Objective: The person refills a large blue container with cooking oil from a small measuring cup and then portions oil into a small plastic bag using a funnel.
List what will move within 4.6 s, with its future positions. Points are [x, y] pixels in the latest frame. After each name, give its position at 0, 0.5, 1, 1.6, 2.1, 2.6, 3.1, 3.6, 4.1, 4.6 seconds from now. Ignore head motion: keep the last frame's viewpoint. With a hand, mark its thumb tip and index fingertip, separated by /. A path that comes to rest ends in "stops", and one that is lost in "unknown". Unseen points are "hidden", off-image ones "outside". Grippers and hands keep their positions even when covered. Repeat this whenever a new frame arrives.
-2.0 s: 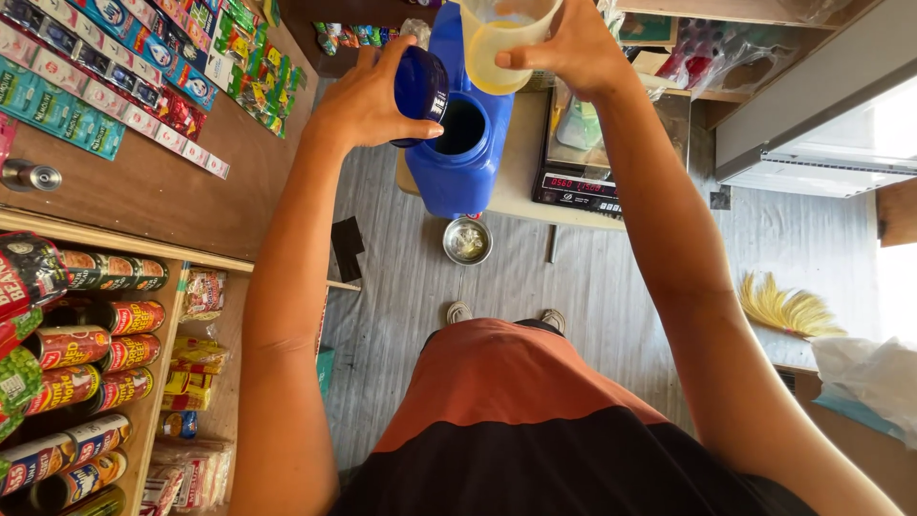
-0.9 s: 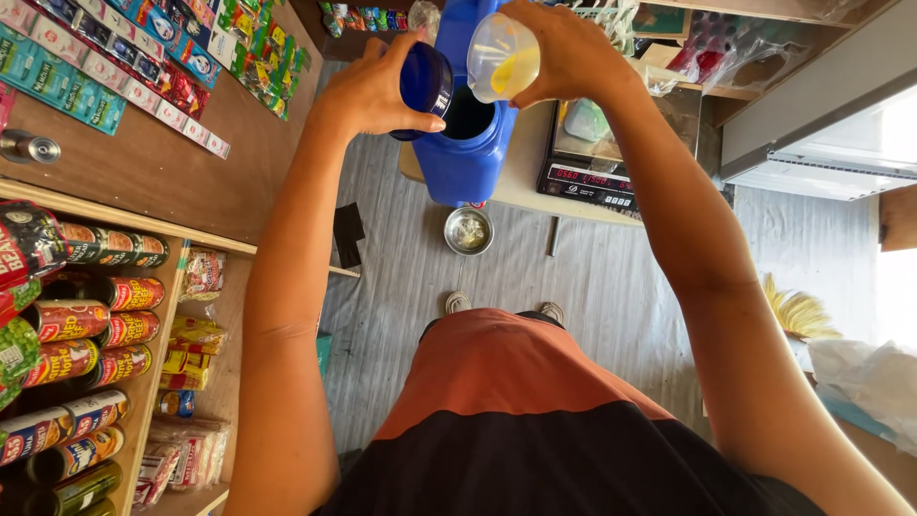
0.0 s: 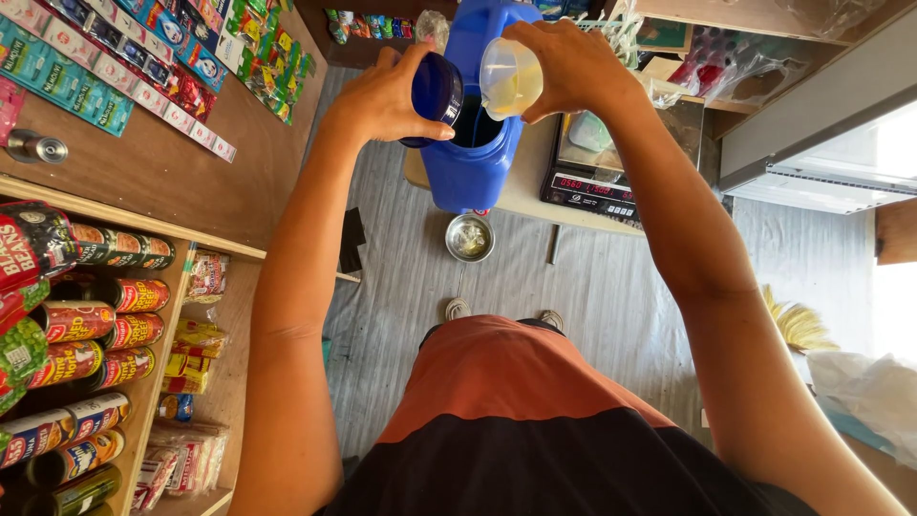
translucent plastic measuring cup: [510, 77] [509, 79] [509, 72] [529, 34] [518, 42] [508, 49] [509, 44] [506, 40] [511, 35] [496, 49]
dark blue screw cap: [437, 95] [438, 94] [433, 90] [438, 91] [458, 98] [476, 110] [481, 111] [482, 127] [477, 129] [469, 124]
left hand: [442, 143]/[428, 42] [442, 143]/[427, 40] [441, 139]/[424, 36] [445, 140]/[434, 34] [458, 149]/[454, 42] [480, 155]/[479, 62] [495, 159]/[472, 72] [501, 165]/[510, 89] [494, 162]/[511, 97] [458, 146]/[458, 88]
right hand: [532, 123]/[506, 35] [531, 124]/[505, 38] [525, 120]/[507, 32] [528, 51]/[535, 1] unknown

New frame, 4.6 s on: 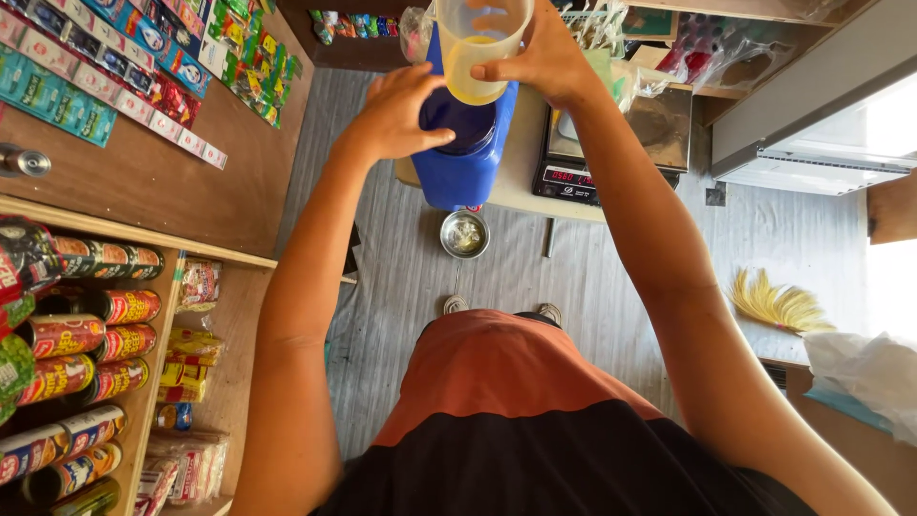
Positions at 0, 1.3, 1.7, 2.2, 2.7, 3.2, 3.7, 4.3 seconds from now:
translucent plastic measuring cup: [481, 43] [430, 117] stops
dark blue screw cap: [458, 119] [437, 149] stops
small clear plastic bag: hidden hidden hidden [602, 161] [593, 166] [583, 160] [600, 144] [645, 150]
left hand: [448, 142]/[445, 84] [425, 191]/[391, 122] [503, 249]/[498, 205] [574, 216]/[563, 206] [572, 197]/[571, 204] [563, 195]/[560, 198] [582, 186]/[579, 188] [625, 186]/[625, 182]
right hand: [479, 76]/outside [485, 142]/[498, 71] [534, 225]/[548, 192] [601, 221]/[603, 213] [620, 211]/[618, 206] [627, 209]/[622, 204] [627, 199]/[626, 189] [628, 188]/[629, 182]

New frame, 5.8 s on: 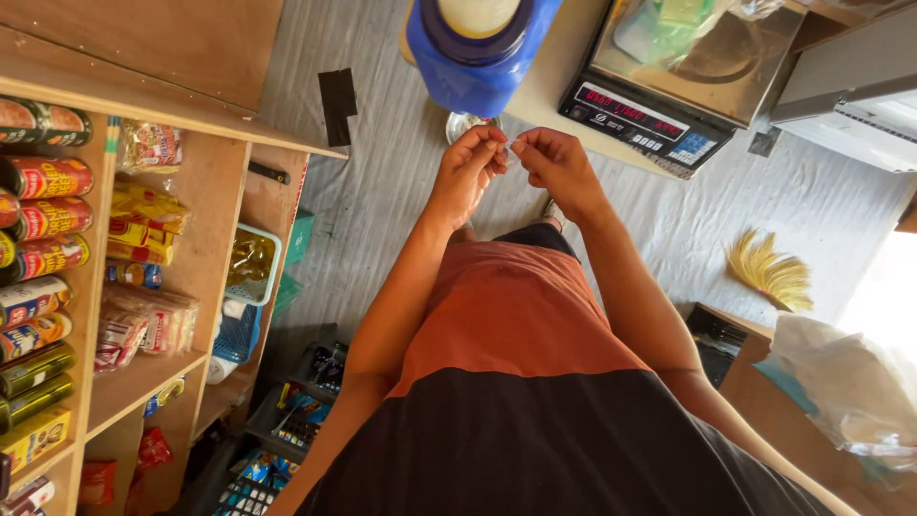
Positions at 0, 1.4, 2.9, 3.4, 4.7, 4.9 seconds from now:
small clear plastic bag: [509, 146] [484, 155] [475, 152] [472, 145] [464, 162] [462, 159]
left hand: [495, 144]/[503, 141] [510, 160]/[498, 133] [510, 156]/[491, 122] [493, 138]/[474, 125] [503, 176]/[502, 133] [502, 171]/[496, 129]
right hand: [519, 146]/[518, 151] [502, 174]/[496, 149] [486, 181]/[491, 152] [480, 169]/[487, 143] [486, 187]/[481, 171] [484, 184]/[478, 168]

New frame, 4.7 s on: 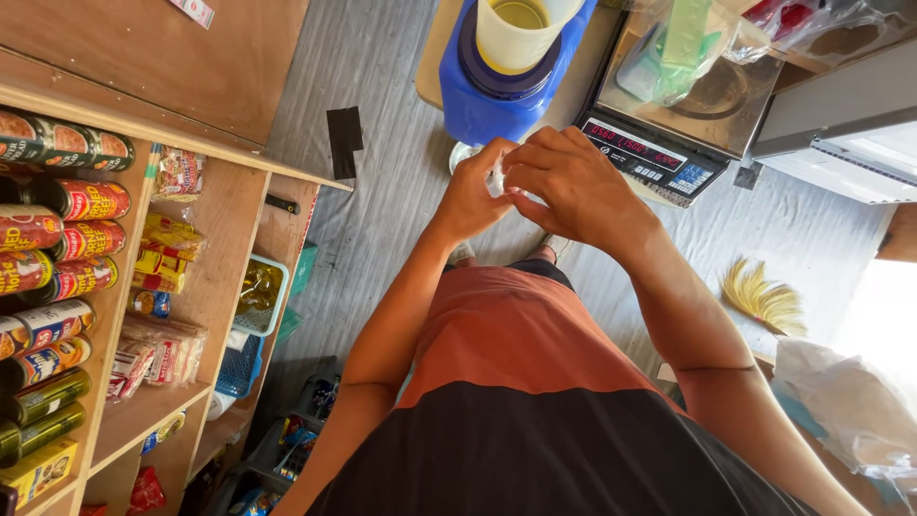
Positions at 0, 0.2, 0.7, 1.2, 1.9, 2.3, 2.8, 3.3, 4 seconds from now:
translucent plastic measuring cup: [521, 27] [521, 27] [521, 27] [521, 27] outside [593, 12] [604, 21] [606, 19] [608, 14]
small clear plastic bag: [496, 176] [495, 173] [491, 156] [487, 132] [496, 111] [505, 104] [514, 93] [516, 87] [517, 85]
left hand: [524, 192]/[524, 152] [524, 187]/[520, 147] [516, 168]/[509, 136] [509, 117]/[495, 104] [515, 91]/[498, 77] [525, 89]/[513, 68] [539, 93]/[527, 61] [545, 90]/[537, 58] [547, 88]/[542, 53]
right hand: [516, 200]/[511, 184] [514, 197]/[510, 181] [511, 186]/[506, 170] [536, 73]/outside [522, 44]/outside [574, 84]/outside [599, 82]/outside [605, 80]/outside [608, 76]/outside

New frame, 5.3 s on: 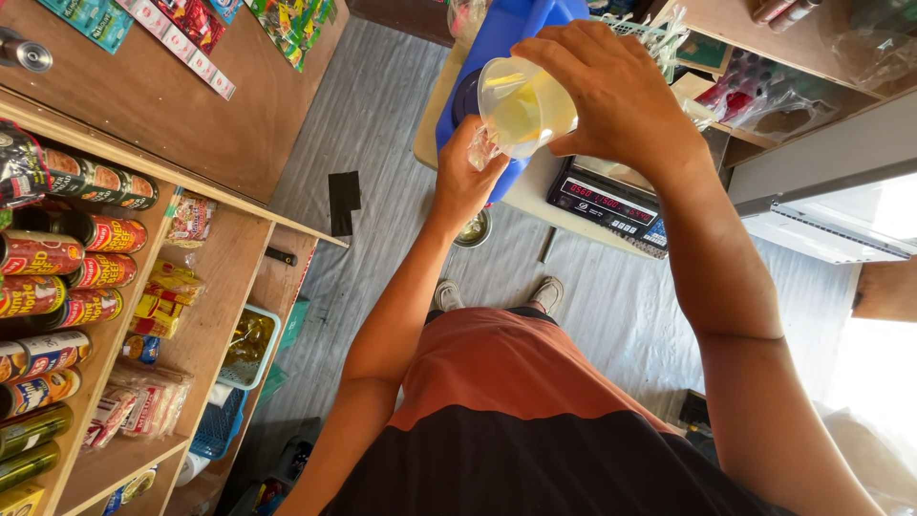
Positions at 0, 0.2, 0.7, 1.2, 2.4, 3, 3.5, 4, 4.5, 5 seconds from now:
right hand: [556, 142]/[523, 50] [556, 141]/[522, 51] [557, 138]/[524, 43] [562, 136]/[524, 46] [555, 141]/[515, 58] [553, 135]/[512, 57] [561, 130]/[503, 58] [547, 131]/[493, 62] [543, 136]/[486, 65] [534, 129]/[483, 68]

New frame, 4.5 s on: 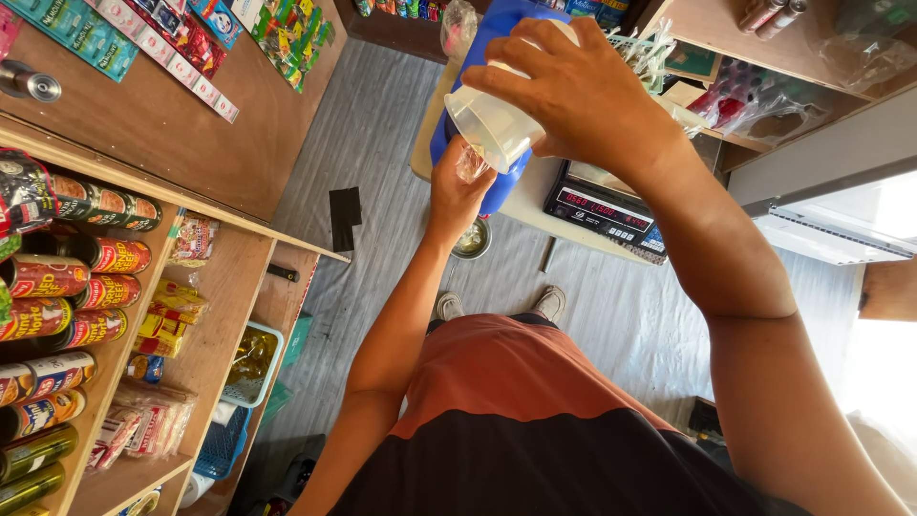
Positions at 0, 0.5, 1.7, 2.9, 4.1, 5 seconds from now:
right hand: [529, 143]/[470, 77] [520, 136]/[466, 80] [525, 146]/[460, 89] [529, 142]/[453, 95] [524, 136]/[454, 98] [521, 130]/[450, 103]

